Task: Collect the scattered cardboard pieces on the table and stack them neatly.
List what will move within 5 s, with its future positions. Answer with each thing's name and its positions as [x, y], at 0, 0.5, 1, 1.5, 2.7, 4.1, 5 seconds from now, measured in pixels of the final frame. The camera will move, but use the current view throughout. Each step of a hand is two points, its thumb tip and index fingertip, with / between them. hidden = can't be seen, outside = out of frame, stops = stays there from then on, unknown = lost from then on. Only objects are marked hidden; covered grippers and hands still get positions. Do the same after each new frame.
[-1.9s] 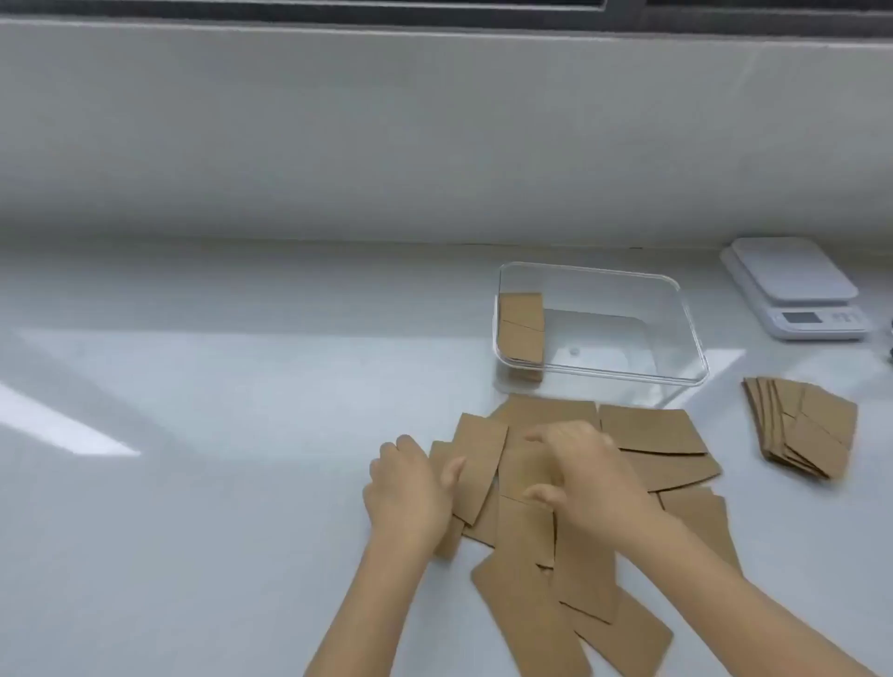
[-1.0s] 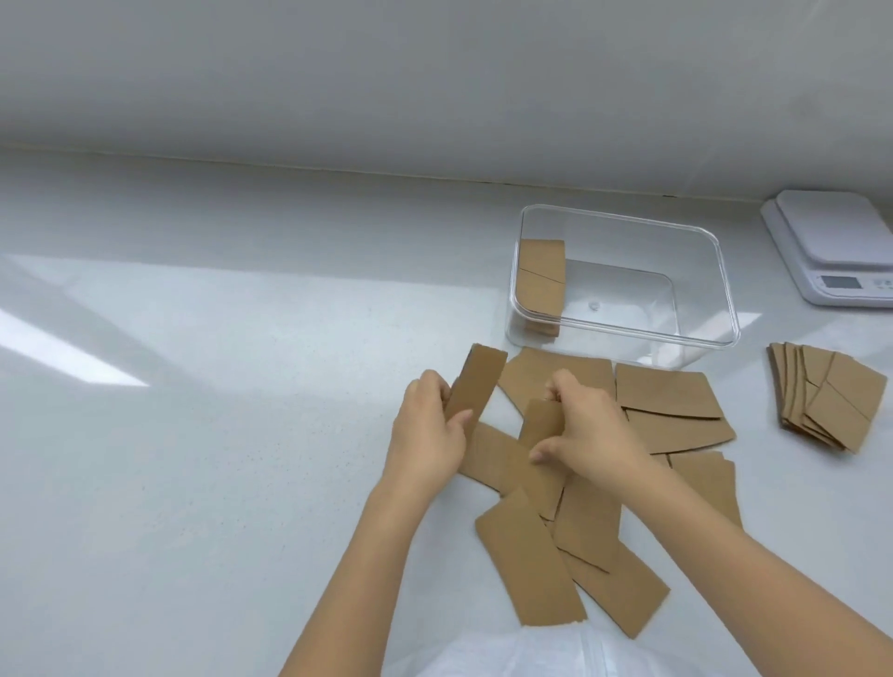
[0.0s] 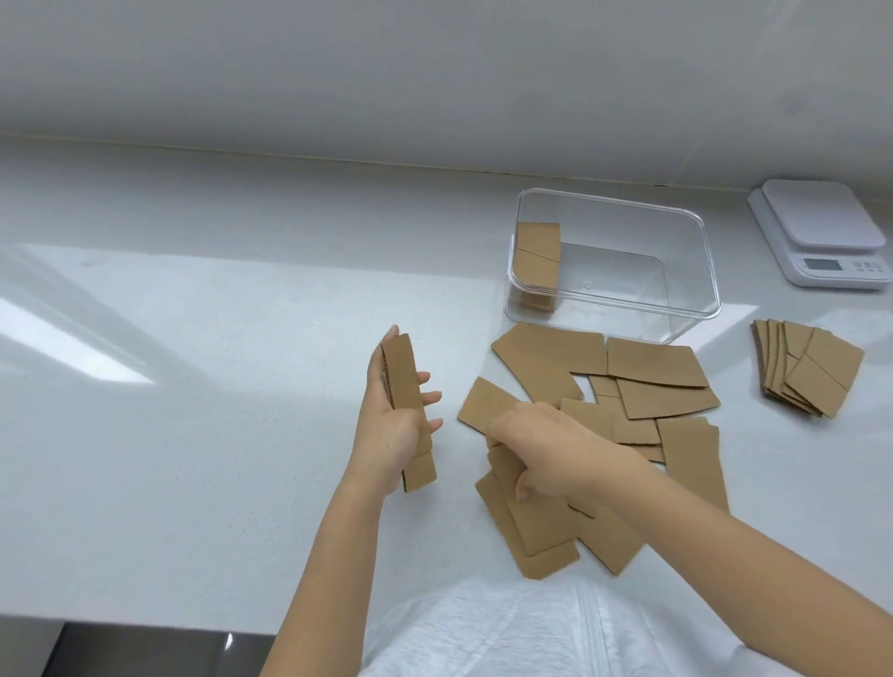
stack of brown cardboard pieces: [409, 412] [487, 443] [472, 434] [445, 427] [417, 447] [526, 461] [635, 476]
brown cardboard piece: [534, 505] [533, 412] [475, 425] hidden hidden hidden hidden
brown cardboard piece: [519, 539] [489, 414] hidden hidden hidden hidden hidden
brown cardboard piece: [589, 426] [589, 426] [589, 426] [588, 461] [496, 411] [713, 499] [727, 459]
brown cardboard piece: [611, 537] [611, 537] [611, 537] [611, 537] [611, 537] [658, 535] hidden
brown cardboard piece: [487, 408] [487, 408] [487, 408] [487, 408] [499, 422] hidden hidden
left hand: [420, 404]/[403, 322] [459, 355]/[515, 347] [508, 415]/[483, 332] [458, 379]/[449, 356] [419, 398]/[415, 379] [523, 393]/[518, 379] [639, 422]/[658, 417]
right hand: [513, 490]/[491, 447] [533, 392]/[537, 361] [571, 396]/[575, 362] [579, 464]/[584, 395] [475, 435]/[499, 398] [616, 473]/[614, 429] [625, 416]/[598, 390]

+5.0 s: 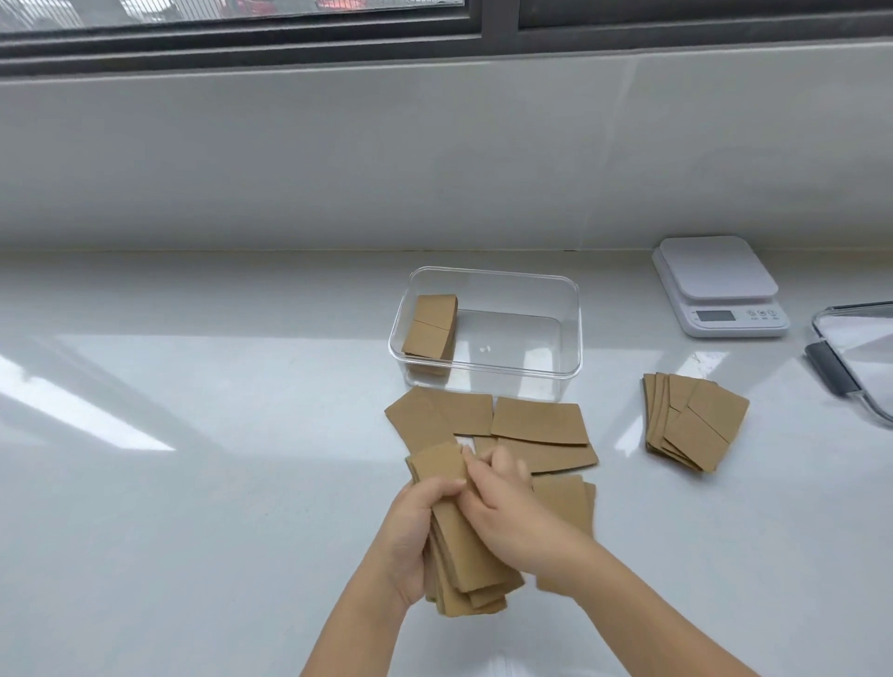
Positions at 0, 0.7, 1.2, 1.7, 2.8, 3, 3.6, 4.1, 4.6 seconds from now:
stack of brown cardboard pieces: [458, 537] [394, 492] [369, 511] [380, 525] [385, 542] [380, 542] [340, 521] [331, 524] [325, 521]
brown cardboard piece: [539, 422] [532, 421] [574, 402] [579, 537] [566, 542] [588, 534] [428, 423] [420, 442] [422, 445]
brown cardboard piece: [550, 456] [532, 458] [571, 445] [572, 564] [559, 561] [575, 559] [391, 427] [385, 447] [378, 443]
brown cardboard piece: [564, 516] [564, 516] [564, 516] [564, 516] [565, 595] [566, 585] hidden hidden hidden
left hand: [463, 483]/[491, 478] [389, 431]/[387, 419] [367, 455]/[358, 441] [381, 468]/[370, 450] [393, 485]/[376, 461] [386, 486]/[370, 462] [330, 461]/[320, 449] [325, 467]/[313, 454] [310, 458]/[314, 456]
right hand: [453, 477]/[448, 452] [537, 419]/[592, 415] [585, 391]/[583, 406] [568, 527]/[543, 487] [556, 527]/[550, 464] [583, 521]/[583, 495] [431, 412]/[445, 405] [425, 417]/[440, 409] [427, 428]/[440, 414]

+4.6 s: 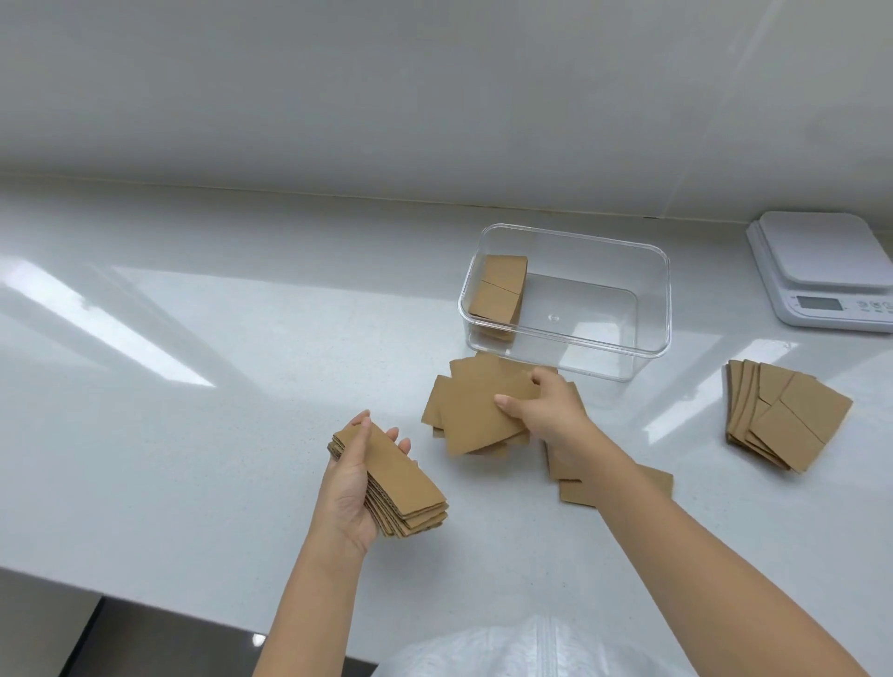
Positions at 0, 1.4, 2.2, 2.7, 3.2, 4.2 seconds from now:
stack of brown cardboard pieces: [391, 477] [497, 564] [433, 479] [423, 478] [413, 497] [434, 511]
brown cardboard piece: [487, 412] [510, 527] hidden hidden hidden hidden
brown cardboard piece: [529, 385] [529, 385] [513, 380] [529, 414] [571, 452] [635, 507]
brown cardboard piece: [564, 454] [564, 454] [564, 454] [564, 454] [564, 454] [649, 515]
brown cardboard piece: [614, 487] [614, 487] [614, 487] [614, 487] [614, 487] [638, 500]
left hand: [379, 413]/[381, 411] [536, 534]/[549, 516] [414, 417]/[451, 431] [402, 425]/[435, 429] [390, 443]/[421, 443] [427, 473]/[443, 450]
right hand: [494, 394]/[506, 382] [494, 484]/[487, 430] [526, 387]/[579, 382] [560, 392]/[566, 397] [575, 413]/[586, 399] [604, 485]/[595, 459]

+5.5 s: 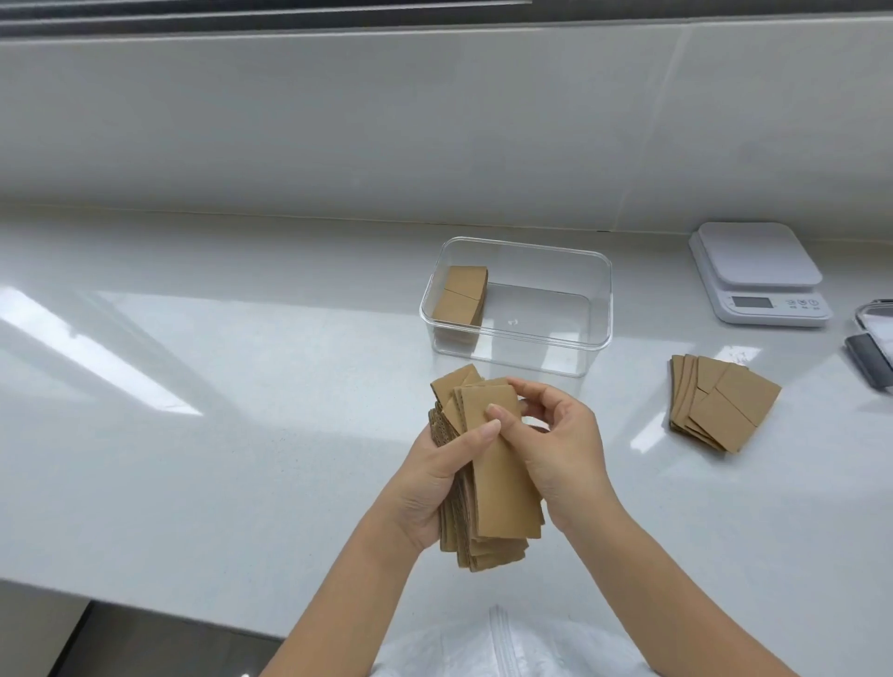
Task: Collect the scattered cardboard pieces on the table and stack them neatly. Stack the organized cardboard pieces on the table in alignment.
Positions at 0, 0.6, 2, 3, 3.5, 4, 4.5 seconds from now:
stack of brown cardboard pieces: [486, 469] [525, 463] [719, 398] [639, 459] [541, 424] [541, 456] [547, 446]
fanned bundle of cardboard pieces: [723, 403] [723, 403] [695, 450] hidden hidden hidden hidden
left hand: [506, 430]/[514, 407] [559, 437]/[529, 383] [733, 376]/[686, 376] [631, 475]/[621, 435] [539, 453]/[493, 358] [525, 518]/[503, 435] [537, 467]/[522, 417]
right hand: [482, 406]/[499, 380] [542, 407]/[512, 414] [730, 371]/[779, 394] [603, 440]/[647, 431] [524, 444]/[548, 405] [543, 484]/[546, 427] [552, 464]/[544, 419]

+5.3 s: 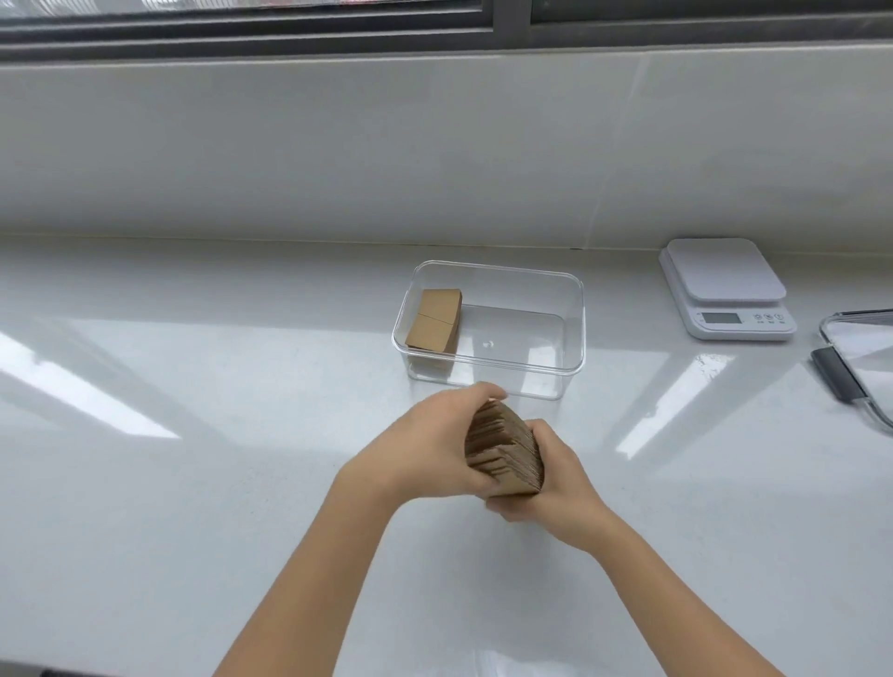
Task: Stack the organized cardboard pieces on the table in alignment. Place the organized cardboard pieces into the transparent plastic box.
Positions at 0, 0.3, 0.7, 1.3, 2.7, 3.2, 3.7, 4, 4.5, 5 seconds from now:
clear plastic box: [490, 327] [490, 327] [490, 327] [490, 327] [490, 327] [490, 327] [486, 349] [486, 396] [487, 405] [486, 404]
stack of brown cardboard pieces: [505, 449] [522, 454] [530, 468] [502, 471] [513, 440] [458, 394] [478, 365] [531, 368] [533, 415] [555, 421]
left hand: [506, 482]/[512, 394] [515, 478]/[523, 379] [514, 492]/[529, 387] [527, 501]/[472, 423] [516, 430]/[505, 413] [458, 382]/[459, 379] [477, 352]/[479, 351] [534, 350]/[526, 363] [544, 398]/[509, 395] [566, 408]/[548, 406]
right hand: [487, 506]/[502, 450] [490, 514]/[506, 448] [495, 508]/[510, 449] [520, 494]/[515, 440] [483, 449]/[484, 421] [577, 285]/[605, 274] [582, 335]/[574, 355] [591, 383]/[580, 411] [607, 389]/[590, 406] [608, 392]/[585, 411]

